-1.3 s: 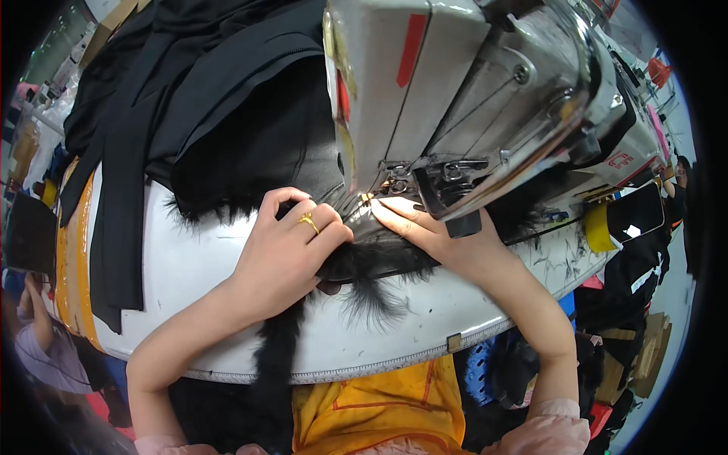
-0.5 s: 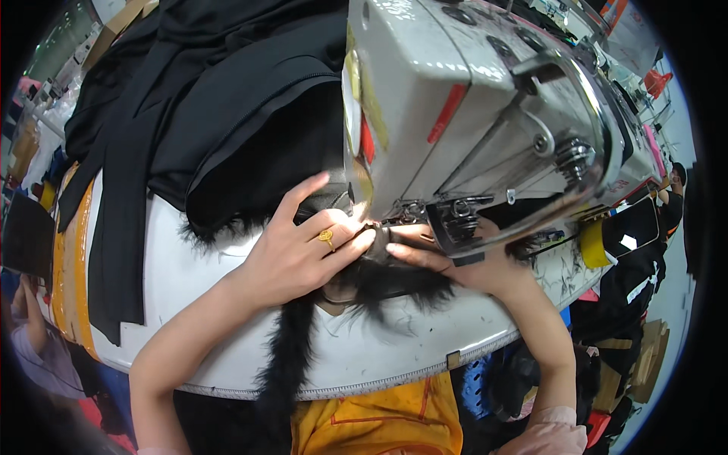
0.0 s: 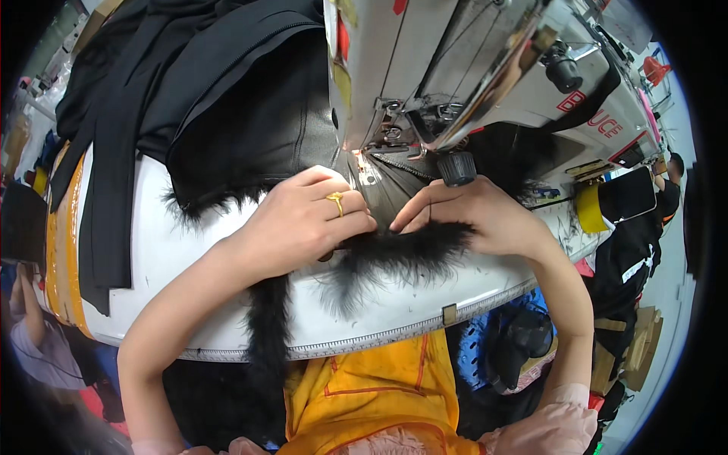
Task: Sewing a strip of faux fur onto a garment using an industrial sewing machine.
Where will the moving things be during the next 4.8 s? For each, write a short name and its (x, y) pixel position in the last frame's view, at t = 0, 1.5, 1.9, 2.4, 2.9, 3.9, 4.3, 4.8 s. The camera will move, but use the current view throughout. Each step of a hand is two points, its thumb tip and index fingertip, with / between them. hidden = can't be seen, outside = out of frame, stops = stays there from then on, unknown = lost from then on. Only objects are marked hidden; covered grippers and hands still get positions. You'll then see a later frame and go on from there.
black faux fur strip: (271, 293) (290, 279) (291, 270) (294, 279) (288, 285) (280, 269) (279, 267) (282, 278)
left hand: (333, 234)/(363, 220) (338, 198)/(344, 187) (337, 188)/(344, 181) (326, 202)/(337, 185) (338, 198)/(347, 189) (321, 198)/(348, 179) (321, 200)/(344, 182) (325, 195)/(341, 176)
right hand: (450, 239)/(405, 230) (445, 196)/(447, 190) (440, 175)/(448, 179) (440, 182)/(441, 190) (454, 218)/(422, 199) (437, 208)/(401, 192) (439, 201)/(415, 197) (441, 187)/(439, 182)

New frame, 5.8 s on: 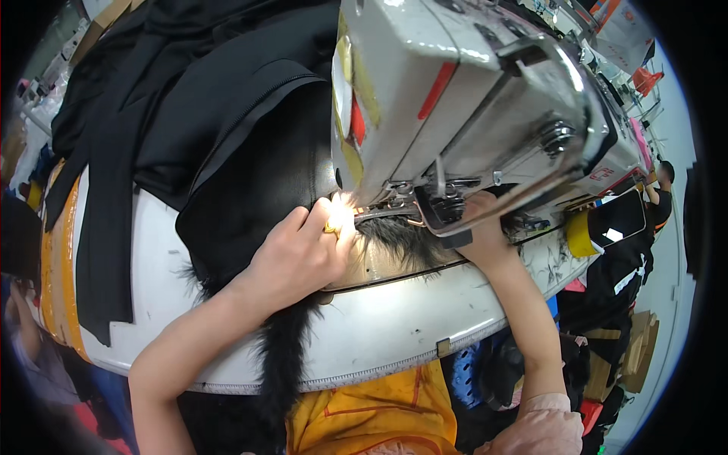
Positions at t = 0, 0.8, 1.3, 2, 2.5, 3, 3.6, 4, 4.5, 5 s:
black garment: (241, 131) (236, 132) (244, 130) (240, 129) (242, 160) (240, 191) (239, 171) (239, 162) stops
black faux fur strip: (287, 324) (274, 311) (288, 309) (289, 336) (225, 331) (232, 388) (253, 376) (241, 379) (219, 357) (234, 349)
left hand: (326, 236)/(339, 224) (315, 229)/(327, 215) (326, 233)/(341, 220) (329, 242)/(344, 219) (291, 265)/(322, 248) (298, 268)/(312, 247) (298, 270)/(309, 261) (280, 283)/(298, 254) (293, 279)/(309, 269) (305, 282)/(321, 265)
right hand: (431, 214)/(431, 213) (396, 223)/(391, 209) (432, 243)/(421, 226) (424, 228)/(425, 201) (447, 312)/(429, 279) (394, 255)/(376, 240) (395, 259)/(370, 240) (393, 270)/(364, 249) (399, 260)/(358, 246) (397, 246)/(368, 235)

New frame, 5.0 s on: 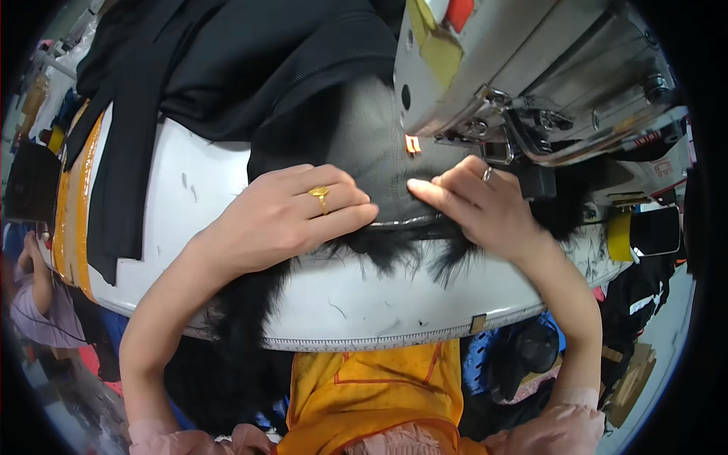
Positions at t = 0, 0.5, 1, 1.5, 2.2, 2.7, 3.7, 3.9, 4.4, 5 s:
black garment: (284, 85) (281, 85) (278, 44) (278, 45) (276, 61) (276, 70) (267, 39) (259, 38) (265, 51) (261, 42)
black faux fur strip: (248, 296) (259, 315) (272, 258) (284, 262) (256, 286) (256, 287) (310, 249) (306, 241) (290, 278) (291, 269)
left hand: (340, 227)/(362, 209) (352, 252)/(371, 239) (355, 193)/(384, 175) (362, 177)/(394, 158) (344, 213)/(380, 200) (333, 213)/(353, 200) (371, 167)/(401, 150) (361, 145)/(387, 125) (342, 201)/(366, 179) (351, 193)/(367, 178)
right hand: (445, 203)/(417, 184) (450, 206)/(411, 188) (474, 165)/(470, 156) (487, 156)/(483, 144) (497, 206)/(472, 174) (461, 193)/(457, 175) (484, 163)/(486, 151) (491, 168)/(483, 156) (445, 217)/(419, 176) (449, 209)/(412, 177)

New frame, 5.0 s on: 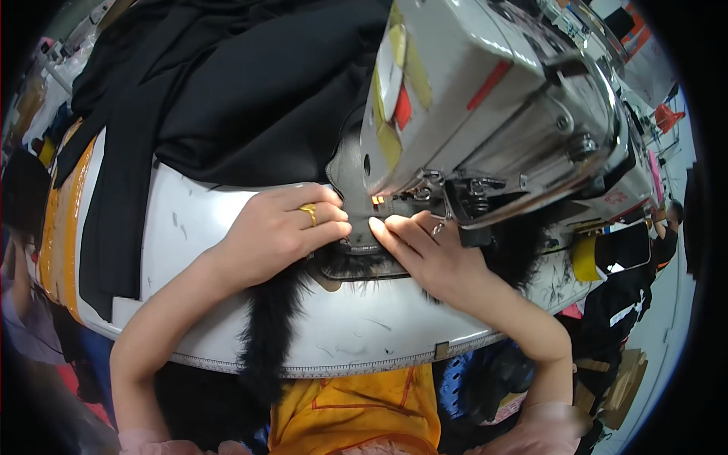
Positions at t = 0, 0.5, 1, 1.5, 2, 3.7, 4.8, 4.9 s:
black garment: (250, 97) (252, 90) (264, 80) (268, 70) (247, 89) (255, 115) (266, 79) (263, 81)
black faux fur strip: (273, 305) (294, 287) (297, 286) (295, 285) (283, 312) (413, 315) (421, 291) (419, 291)
left hand: (325, 239)/(340, 226) (330, 228)/(344, 217) (343, 217)/(359, 213) (341, 216)/(358, 207) (334, 221)/(366, 202) (326, 244)/(340, 236) (340, 221)/(353, 215) (339, 220)/(353, 215)
right hand: (414, 251)/(380, 224) (434, 248)/(412, 220) (436, 246)/(429, 230) (430, 226)/(438, 227) (413, 292)/(389, 278) (395, 255)/(375, 241) (406, 238)/(393, 213) (407, 234)/(395, 210)

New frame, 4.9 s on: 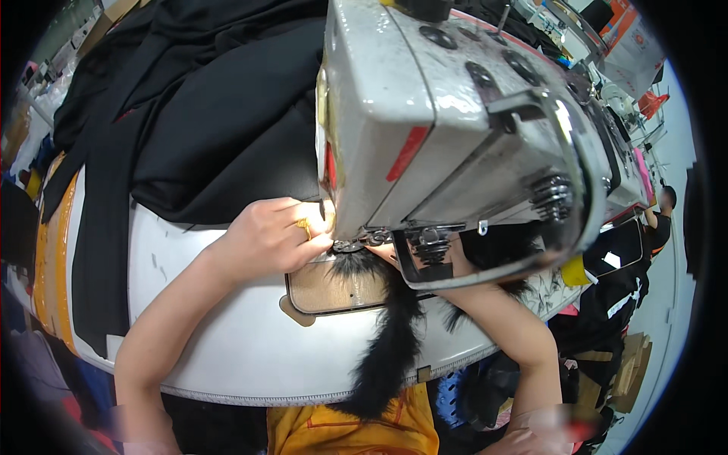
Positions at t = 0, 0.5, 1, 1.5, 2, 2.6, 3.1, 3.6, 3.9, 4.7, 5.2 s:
black garment: (216, 125) (199, 136) (174, 135) (163, 148) (189, 160) (189, 160) (189, 160) (189, 160) (189, 160) (203, 159) (213, 138)
black faux fur strip: (398, 316) (396, 323) (297, 343) (261, 355) (298, 372) (317, 382) (313, 403) (385, 404) (394, 409) hidden hidden
yellow and red scissors: hidden hidden hidden hidden (591, 314) (410, 346) (545, 355) hidden hidden hidden hidden
left hand: (312, 252)/(325, 246) (318, 242)/(325, 237) (266, 272)/(262, 223) (260, 258)/(259, 230) (302, 272)/(306, 257) (318, 314)/(310, 296) (299, 348)/(293, 331) (344, 376)/(344, 361) (368, 390)/(370, 375) (325, 300)/(350, 271) (315, 254)/(323, 241)
right hand: (383, 259)/(370, 235) (385, 261)/(373, 249) (390, 343)/(382, 321) (579, 245)/(586, 236) (580, 306)/(596, 292) (393, 367)/(400, 349) (529, 363)/(526, 337) (593, 239)/(597, 228) (587, 235)/(590, 225) (446, 407)/(435, 395) (439, 208)/(432, 186)

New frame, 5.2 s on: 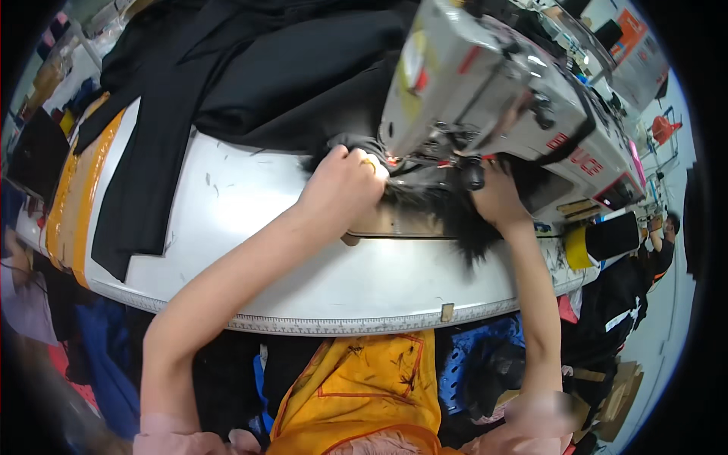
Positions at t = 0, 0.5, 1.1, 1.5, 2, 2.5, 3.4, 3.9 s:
black garment: (284, 85) (288, 99) (290, 77) (270, 97) (226, 79) (245, 189) (208, 211) (208, 211)
black faux fur strip: hidden hidden hidden hidden hidden hidden (236, 390) (411, 382)
left hand: (357, 196)/(365, 187) (376, 204)/(394, 195) (187, 66)/(188, 62) (202, 103)/(225, 80) (115, 147)/(129, 131) (219, 255)/(251, 218) (242, 396)/(249, 388) (325, 416)/(337, 400)
right hand: (463, 176)/(459, 157) (462, 193)/(448, 165) (445, 159)/(435, 140) (376, 133)/(358, 103) (393, 144)/(377, 115) (468, 177)/(464, 184) (337, 396)/(322, 393) (509, 339)/(501, 305)

